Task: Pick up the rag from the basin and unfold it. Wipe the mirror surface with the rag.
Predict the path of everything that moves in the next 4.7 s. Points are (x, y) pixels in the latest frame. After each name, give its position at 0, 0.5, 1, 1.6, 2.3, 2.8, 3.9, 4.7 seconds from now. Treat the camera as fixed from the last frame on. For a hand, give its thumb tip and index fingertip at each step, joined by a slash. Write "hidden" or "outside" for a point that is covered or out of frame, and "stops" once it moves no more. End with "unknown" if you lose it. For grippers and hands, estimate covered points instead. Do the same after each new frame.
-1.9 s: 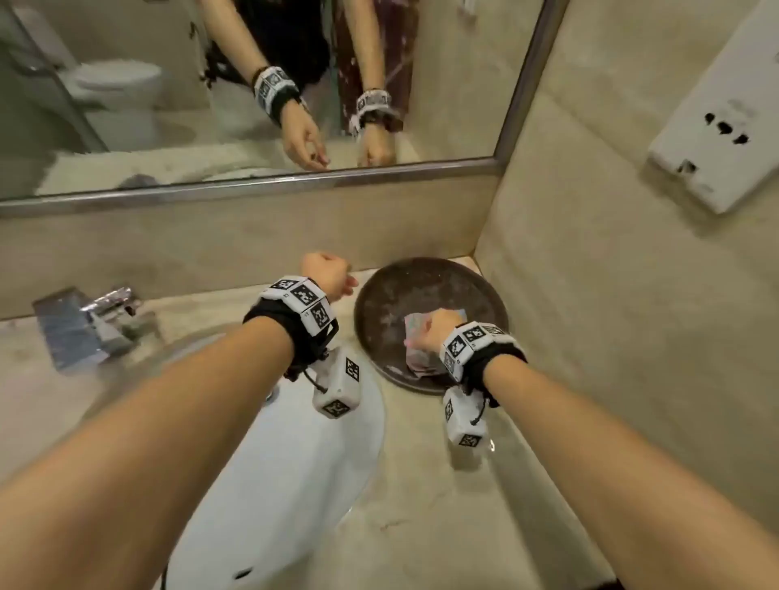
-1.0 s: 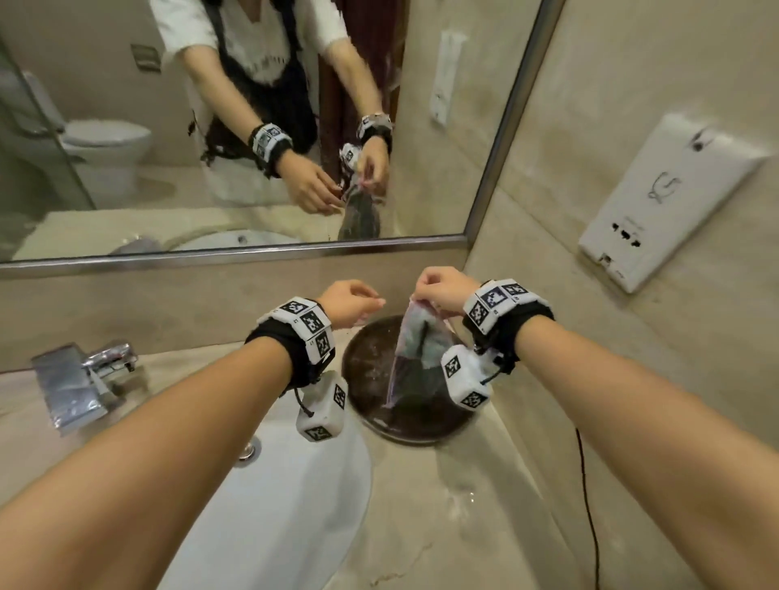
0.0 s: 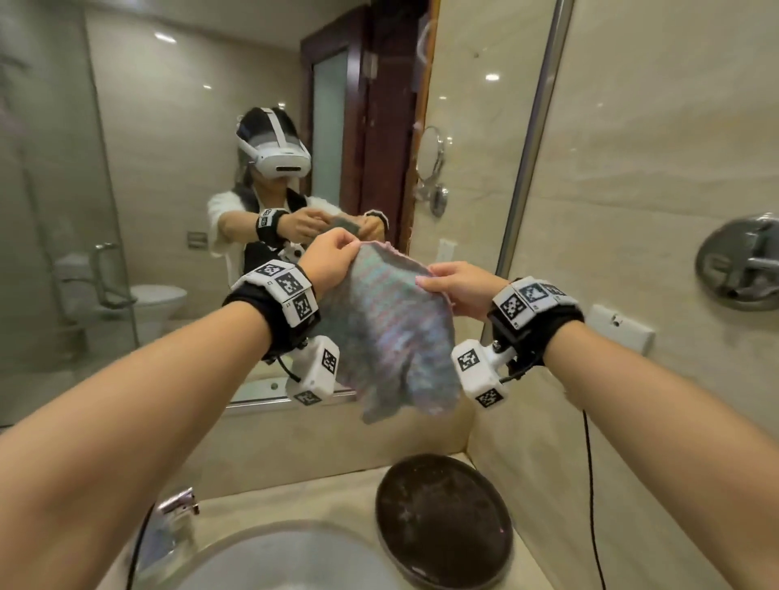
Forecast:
blue-gray rag with pink trim: (392, 328) (401, 285) (400, 330) (422, 228) (425, 92) (425, 93) (474, 101) (476, 114)
left hand: (360, 237)/(362, 247) (401, 232)/(415, 237) (383, 217)/(383, 223) (390, 145)/(391, 157) (373, 38)/(363, 40) (374, 71)/(369, 62) (370, 118)/(355, 77) (385, 145)/(370, 106)
right hand: (414, 280)/(412, 284) (425, 269)/(438, 260) (419, 274)/(418, 282) (457, 164)/(458, 170) (409, 69)/(423, 20) (409, 75)/(421, 26) (455, 76)/(495, 42) (461, 91)/(497, 56)

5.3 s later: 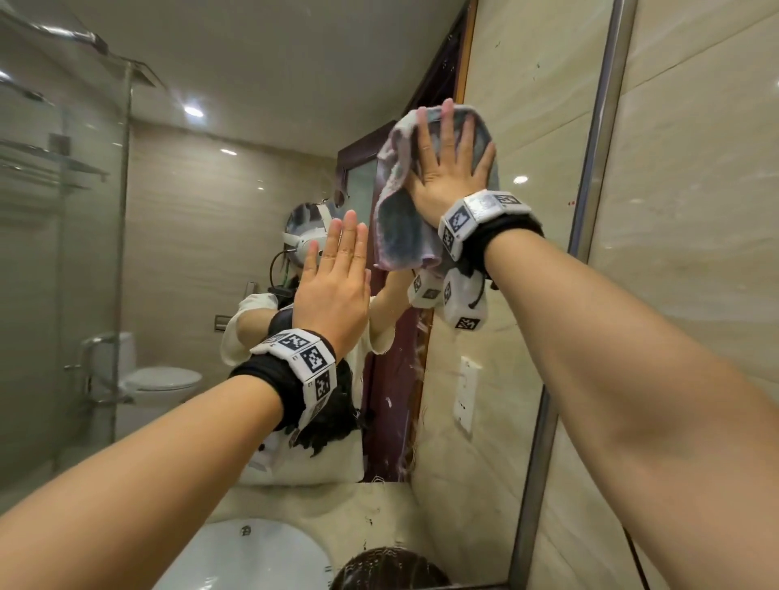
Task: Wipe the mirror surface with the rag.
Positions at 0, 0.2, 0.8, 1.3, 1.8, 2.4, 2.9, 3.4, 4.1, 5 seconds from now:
blue-gray rag with pink trim: (432, 182) (427, 215) (491, 250) (430, 321) (500, 275) (499, 329) (440, 311) (434, 337) (490, 342) (448, 361)
left hand: (365, 269)/(357, 223) (362, 272)/(349, 225) (369, 281)/(349, 229) (370, 282)/(352, 230) (371, 282)/(351, 229) (370, 281)/(352, 228) (370, 282)/(353, 228) (367, 336)/(358, 286) stops
right hand: (397, 172)/(425, 112) (393, 209)/(404, 149) (465, 233)/(500, 188) (403, 330)/(401, 273) (480, 255)/(532, 213) (478, 306)/(525, 266) (405, 306)/(423, 254) (401, 336)/(414, 283) (466, 330)/(509, 285) (413, 356)/(432, 305)

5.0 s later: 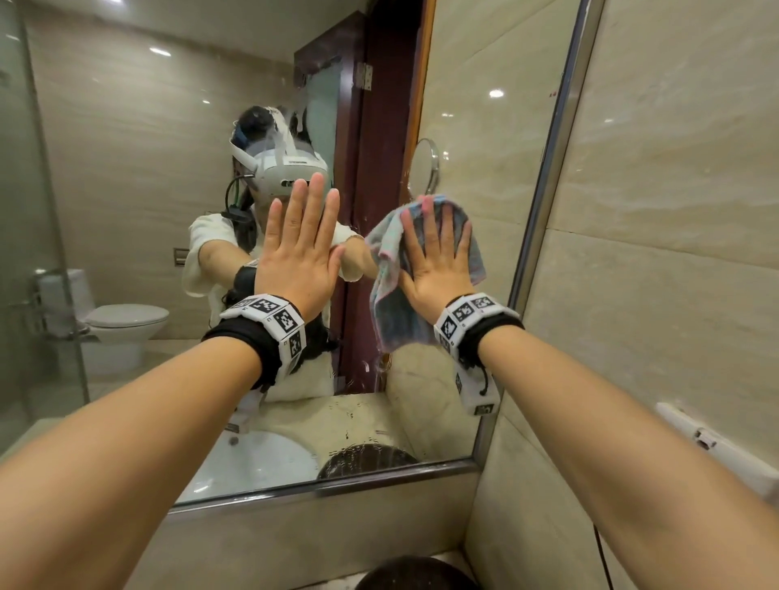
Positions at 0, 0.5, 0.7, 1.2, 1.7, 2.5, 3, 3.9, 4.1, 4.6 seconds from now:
blue-gray rag with pink trim: (422, 265) (407, 313) (406, 298) (399, 314) (422, 260) (400, 348) (460, 345) (416, 357) (381, 396) (364, 445)
left hand: (341, 242)/(329, 187) (341, 239)/(328, 185) (341, 240)/(328, 185) (340, 240)/(328, 187) (342, 239)/(328, 188) (340, 285)/(327, 236) (331, 336)/(321, 292) stops
right hand: (388, 262)/(407, 208) (395, 314)/(389, 264) (364, 300)/(382, 250) (356, 322)/(366, 272) (377, 249)/(401, 203) (364, 339)/(382, 296) (449, 314)/(479, 295) (378, 344)/(412, 308) (337, 394)/(364, 353) (340, 465)/(318, 440)

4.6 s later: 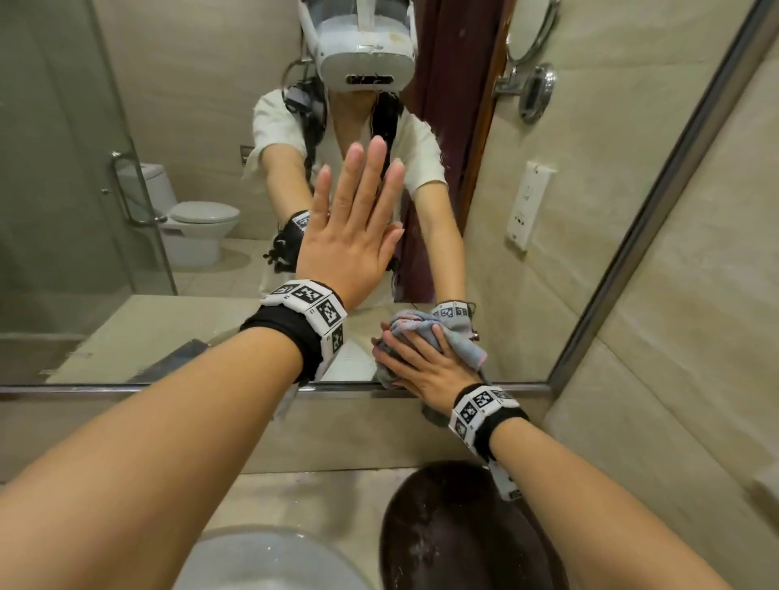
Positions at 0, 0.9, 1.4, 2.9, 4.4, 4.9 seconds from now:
blue-gray rag with pink trim: (426, 353) (485, 355) (567, 249) (404, 366) (260, 277) (224, 353)
left hand: (398, 219)/(394, 159) (401, 221)/(395, 161) (401, 220)/(398, 160) (254, 354)/(228, 301) (98, 414)/(44, 366) (16, 477)/outside
right hand: (398, 369)/(376, 342) (513, 328)/(545, 337) (535, 207)/(596, 191) (352, 383)/(334, 343) (204, 314)/(162, 270) (186, 397)/(155, 353)

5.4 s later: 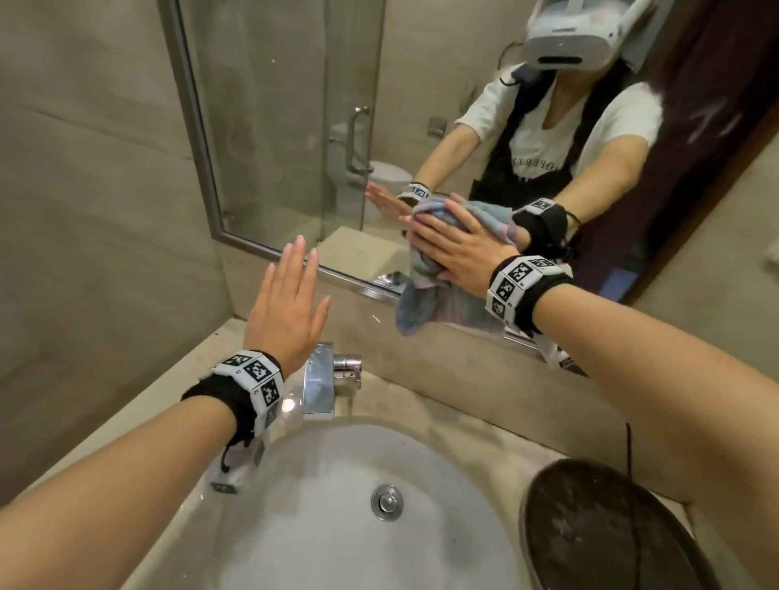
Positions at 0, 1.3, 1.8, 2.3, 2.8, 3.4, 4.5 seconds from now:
blue-gray rag with pink trim: (453, 258) (336, 199) (372, 56) outside outside outside outside
left hand: (323, 297)/(305, 253) (185, 183)/(167, 141) outside outside outside outside outside
right hand: (430, 267)/(415, 234) (322, 199)/(305, 163) (367, 30)/outside outside outside outside outside

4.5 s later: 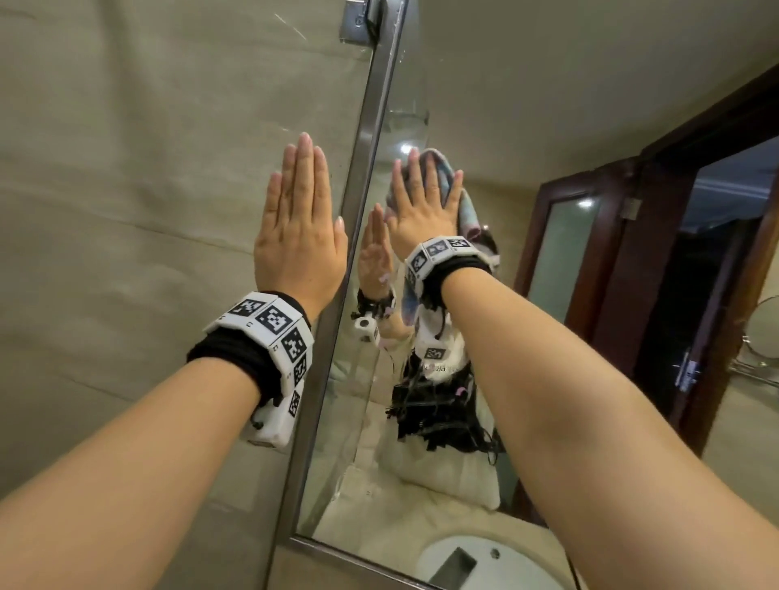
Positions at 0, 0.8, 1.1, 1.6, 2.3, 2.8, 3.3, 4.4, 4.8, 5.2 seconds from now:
blue-gray rag with pink trim: (432, 207) (509, 266) (502, 282) (386, 301) (496, 363) (412, 334) (388, 361) (398, 394) (378, 421) (475, 479)
left hand: (332, 213)/(308, 142) (328, 240)/(309, 176) (323, 269)/(306, 208) (320, 289)/(303, 228) (318, 318)/(303, 259) (306, 350)/(288, 293) (298, 375)/(282, 320) (276, 445)/(263, 396) stops
right hand: (384, 208)/(394, 162) (469, 252)/(490, 205) (465, 265)/(502, 228) (345, 306)/(347, 261) (461, 343)/(493, 307) (366, 345)/(376, 299) (353, 377)/(345, 335) (353, 404)/(361, 363) (341, 449)/(332, 404) (440, 476)/(441, 430)

